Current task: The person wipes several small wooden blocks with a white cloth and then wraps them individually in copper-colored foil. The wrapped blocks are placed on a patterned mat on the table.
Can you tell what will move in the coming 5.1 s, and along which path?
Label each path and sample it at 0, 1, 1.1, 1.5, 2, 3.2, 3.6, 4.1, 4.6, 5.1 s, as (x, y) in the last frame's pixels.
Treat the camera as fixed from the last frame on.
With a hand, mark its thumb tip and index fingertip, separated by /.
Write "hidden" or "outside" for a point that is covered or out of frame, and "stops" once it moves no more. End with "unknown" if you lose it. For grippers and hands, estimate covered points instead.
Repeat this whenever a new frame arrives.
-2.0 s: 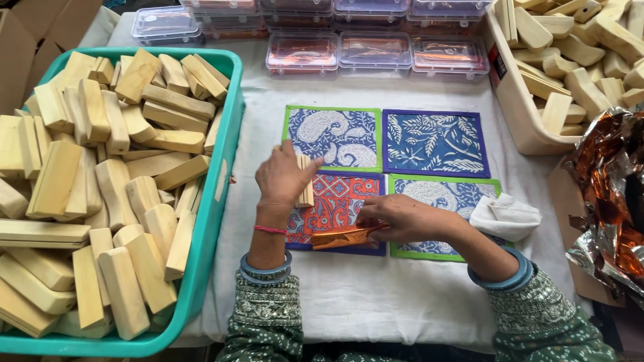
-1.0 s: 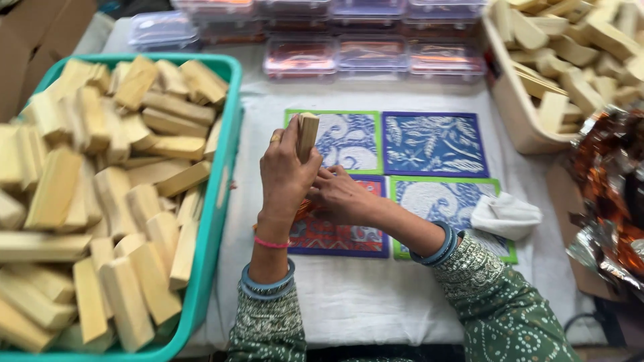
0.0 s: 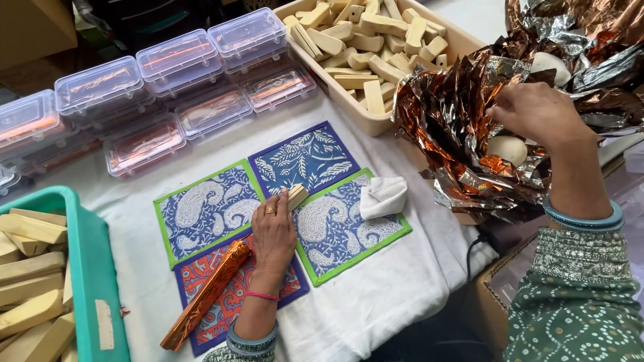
copper and silver foil sheet: hidden hidden hidden hidden (517, 87) (491, 41) (321, 129) (317, 212) (337, 234) (342, 253)
left hand: (289, 215)/(283, 191) (289, 215)/(283, 192) (289, 215)/(283, 192) (290, 215)/(283, 192) (290, 215)/(284, 192) (289, 216)/(282, 192) (291, 215)/(281, 191) (265, 200)/(266, 190) (310, 216)/(296, 202) (301, 209)/(289, 193)
right hand: (491, 114)/(504, 110) (500, 105)/(506, 102) (510, 99)/(514, 99) (522, 89)/(521, 88) (509, 110)/(516, 108) (529, 43)/(526, 43) (326, 136)/(326, 136) (310, 275)/(297, 274) (332, 187)/(343, 149) (337, 187)/(329, 166)

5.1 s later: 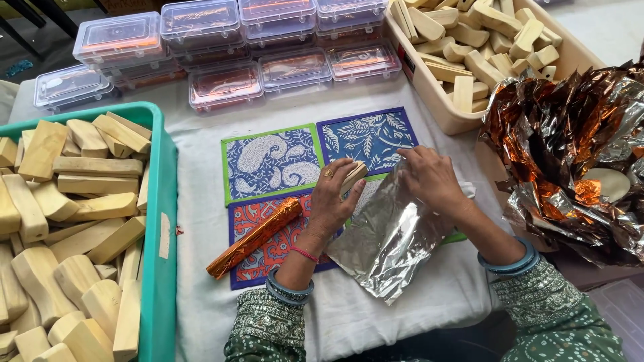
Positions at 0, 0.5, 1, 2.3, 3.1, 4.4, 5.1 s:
small wooden block: (351, 176) (349, 172) (336, 170) (372, 167) (350, 173) (355, 166) (355, 166)
copper and silver foil sheet: (390, 236) (383, 255) (360, 237) (371, 212) (371, 208) (363, 202) (359, 193)
left hand: (364, 182)/(355, 165) (382, 203)/(363, 169) (341, 177)/(337, 185) (346, 174)/(342, 153) (394, 213)/(381, 184) (402, 234)/(394, 196) (387, 222)/(378, 189)
right hand: (401, 172)/(398, 149) (384, 187)/(381, 179) (360, 192)/(342, 169) (385, 181)/(384, 161) (362, 174)/(355, 161) (366, 155)/(363, 143) (361, 144)/(362, 134)

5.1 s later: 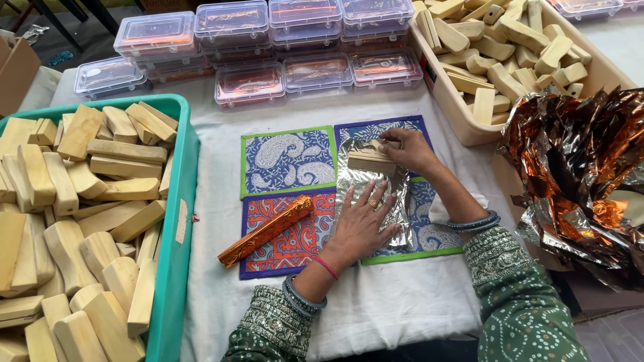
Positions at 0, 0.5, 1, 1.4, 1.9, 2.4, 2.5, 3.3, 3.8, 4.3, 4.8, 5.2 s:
left hand: (400, 227)/(394, 194) (356, 160)/(354, 144) (342, 149)/(340, 138) (341, 145)/(340, 140) (352, 140)/(356, 120) (353, 142)/(354, 139) (352, 143)/(353, 142) (356, 165)/(357, 156) (351, 165)/(356, 159) (345, 181)/(349, 180) (361, 171)/(353, 162) (361, 173)/(356, 160)
right hand: (380, 149)/(381, 139) (384, 151)/(384, 143) (375, 167)/(378, 155) (375, 169)/(377, 157) (373, 165)/(378, 153) (389, 147)/(391, 142) (389, 149)/(391, 144) (401, 163)/(398, 160) (389, 175)/(387, 149) (390, 173)/(391, 171) (390, 175)/(391, 173) (384, 169)/(384, 158)

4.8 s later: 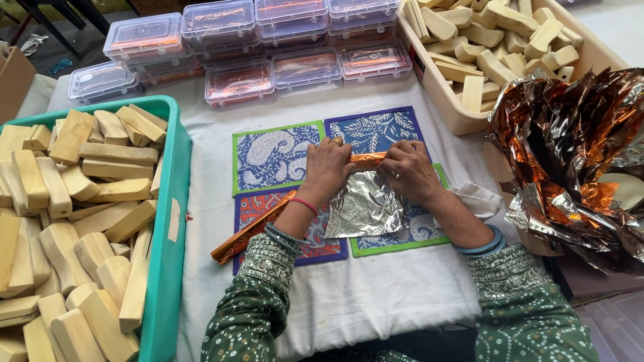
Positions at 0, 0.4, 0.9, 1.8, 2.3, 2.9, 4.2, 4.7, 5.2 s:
small wooden block: (366, 162) (365, 162) (363, 159) (356, 154) (355, 153) (354, 156) (353, 161) stops
copper and silver foil sheet: (365, 197) (365, 197) (365, 196) (362, 170) (363, 169) (358, 173) (358, 175) (360, 177) (353, 179)
left hand: (355, 167)/(346, 158) (355, 168)/(350, 155) (355, 167)/(350, 152) (378, 192)/(366, 167) (375, 188)/(360, 162) (375, 206)/(362, 182) (376, 207)/(364, 185) (372, 201)/(363, 182) (384, 215)/(372, 190)
right hand: (384, 169)/(384, 167) (378, 163)/(378, 153) (373, 163)/(371, 146) (370, 164)/(377, 152) (370, 164)/(374, 150) (371, 162)/(375, 151) (371, 169)/(374, 161) (374, 171)/(370, 156) (373, 168)/(372, 155)

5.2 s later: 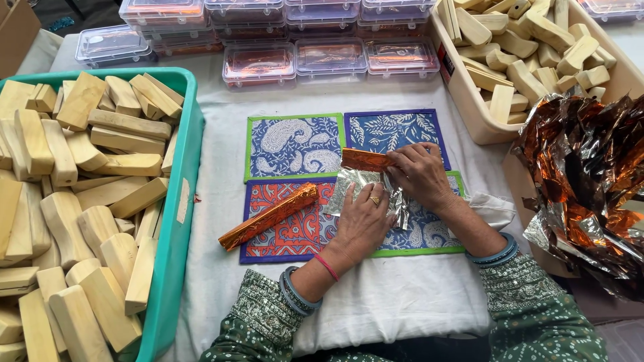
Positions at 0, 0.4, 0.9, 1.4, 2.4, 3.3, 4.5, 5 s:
small wooden block: (369, 161) (369, 161) (368, 166) (368, 165) (365, 169) (364, 173) (361, 169) (358, 172)
left hand: (395, 218)/(385, 190) (396, 218)/(385, 191) (410, 240)/(405, 207) stops
right hand: (389, 168)/(389, 155) (388, 168)/(389, 156) (387, 173)/(389, 168) (382, 176)/(381, 157) (384, 178)/(381, 161) (381, 181)/(380, 158) (380, 174)/(378, 159) (377, 184)/(376, 179)

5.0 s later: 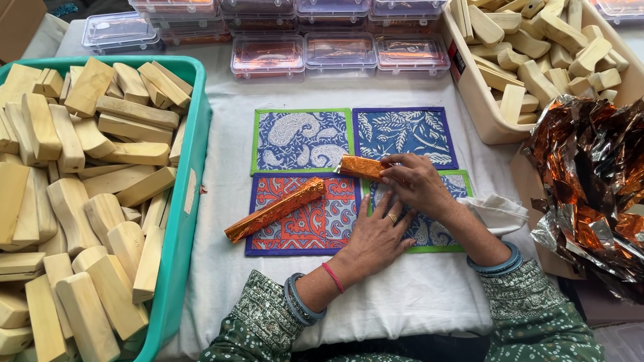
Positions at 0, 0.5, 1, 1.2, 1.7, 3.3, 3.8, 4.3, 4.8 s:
small wooden block: (366, 168) (372, 174) (367, 173) (346, 174) (272, 165) (269, 183) stops
copper and silver foil sheet: (366, 168) (372, 174) (367, 173) (346, 174) (272, 165) (269, 183) stops
left hand: (415, 240)/(412, 209) (345, 159)/(344, 150) (350, 183)/(341, 137) (338, 186)/(337, 138) (258, 173)/(243, 146) unknown
right hand: (385, 181)/(384, 175) (381, 187)/(380, 162) (383, 186)/(382, 169) (362, 183)/(360, 166) (301, 166)/(292, 149) (390, 151)/(393, 143) (387, 149)/(391, 142) (383, 156)/(385, 149) (399, 152)/(400, 146)

